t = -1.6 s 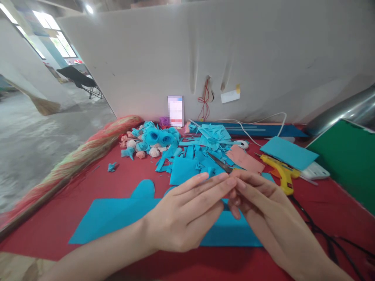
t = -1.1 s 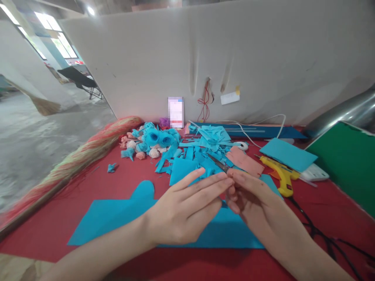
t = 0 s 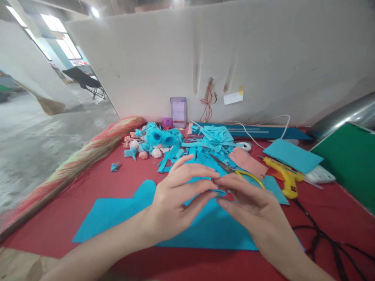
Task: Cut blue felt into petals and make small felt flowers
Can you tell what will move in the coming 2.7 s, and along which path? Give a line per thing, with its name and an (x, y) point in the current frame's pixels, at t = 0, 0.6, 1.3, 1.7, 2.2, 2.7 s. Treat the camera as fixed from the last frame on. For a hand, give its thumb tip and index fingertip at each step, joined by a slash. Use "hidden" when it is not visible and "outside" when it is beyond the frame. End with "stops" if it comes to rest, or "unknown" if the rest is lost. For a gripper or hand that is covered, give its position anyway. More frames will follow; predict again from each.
small stack of blue felt petals: (219, 193) (216, 191) (216, 193) (218, 191) (223, 176) (215, 185)
left hand: (211, 191)/(218, 194) (214, 183)/(214, 180) (207, 180)/(210, 183) (206, 179)/(209, 183) (191, 164)/(192, 166) (215, 195)/(218, 181)
right hand: (217, 200)/(217, 184) (218, 196)/(214, 180) (221, 198)/(214, 183) (222, 198)/(217, 181) (227, 181)/(222, 168) (226, 185)/(219, 167)

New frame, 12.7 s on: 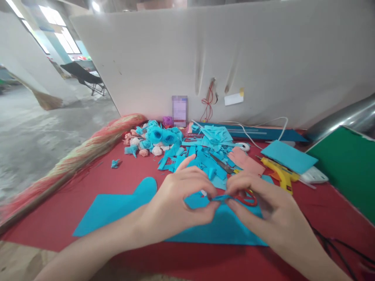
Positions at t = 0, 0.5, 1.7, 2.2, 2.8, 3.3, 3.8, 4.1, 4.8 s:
small stack of blue felt petals: (220, 199) (229, 208) (220, 202) (251, 193) (249, 205) (243, 205) (243, 225) (238, 210) (216, 151)
scissors with red and yellow handles: (231, 171) (231, 171) (231, 171) (231, 171) (231, 171) (231, 171) (231, 172) (251, 173) (246, 185)
left hand: (216, 200)/(213, 203) (220, 214)/(221, 210) (222, 208)/(217, 220) (252, 204)/(251, 206) (258, 212)/(246, 213) (249, 211)/(234, 239) (251, 226)/(231, 244) (244, 209)/(231, 229) (220, 149)/(217, 173)
right hand: (230, 196)/(229, 198) (242, 210)/(249, 221) (231, 206)/(234, 210) (255, 189)/(258, 195) (260, 209)/(267, 217) (256, 182)/(242, 184) (238, 183)/(235, 169) (254, 183)/(246, 164) unknown

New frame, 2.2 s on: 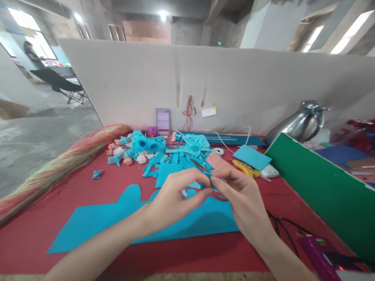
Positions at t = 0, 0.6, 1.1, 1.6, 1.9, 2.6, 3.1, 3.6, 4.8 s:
small stack of blue felt petals: (209, 182) (209, 192) (205, 193) (213, 213) (209, 202) (186, 154) (187, 158) stops
scissors with red and yellow handles: (208, 173) (208, 173) (208, 173) (209, 174) (222, 172) (216, 182) (209, 192) (208, 191) (211, 189)
left hand: (209, 189)/(208, 191) (214, 196)/(209, 199) (208, 196)/(199, 219) (217, 213)/(204, 230) (212, 200)/(204, 219) (187, 152)/(188, 171) (190, 159)/(186, 175) (191, 160)/(186, 176) (190, 159)/(190, 175)
right hand: (211, 179)/(213, 183) (214, 193)/(220, 199) (219, 177)/(211, 180) (214, 182)/(212, 171) (225, 181)/(219, 165) unknown

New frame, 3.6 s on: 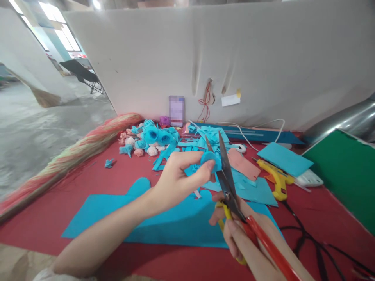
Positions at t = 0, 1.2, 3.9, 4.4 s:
small stack of blue felt petals: (210, 162) (210, 160) (211, 164) (221, 172)
scissors with red and yellow handles: (233, 204) (234, 199) (236, 183) (233, 179)
left hand: (214, 162)/(204, 183) (212, 160)/(210, 181) (215, 163)/(213, 184) (224, 171)/(221, 192)
right hand: (228, 211)/(210, 202) (221, 212)/(212, 197) (223, 184)/(221, 180) (235, 172)/(230, 169)

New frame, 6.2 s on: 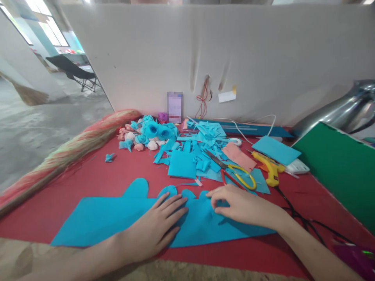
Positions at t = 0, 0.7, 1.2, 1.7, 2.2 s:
small stack of blue felt petals: (205, 196) (199, 195) (188, 196) stops
left hand: (178, 228)/(192, 212) (174, 230)/(183, 225) (175, 229)/(183, 221) stops
right hand: (217, 206)/(216, 211) (189, 190)/(188, 193) (184, 194)/(184, 197) (187, 189)/(186, 191) (189, 193)/(188, 194)

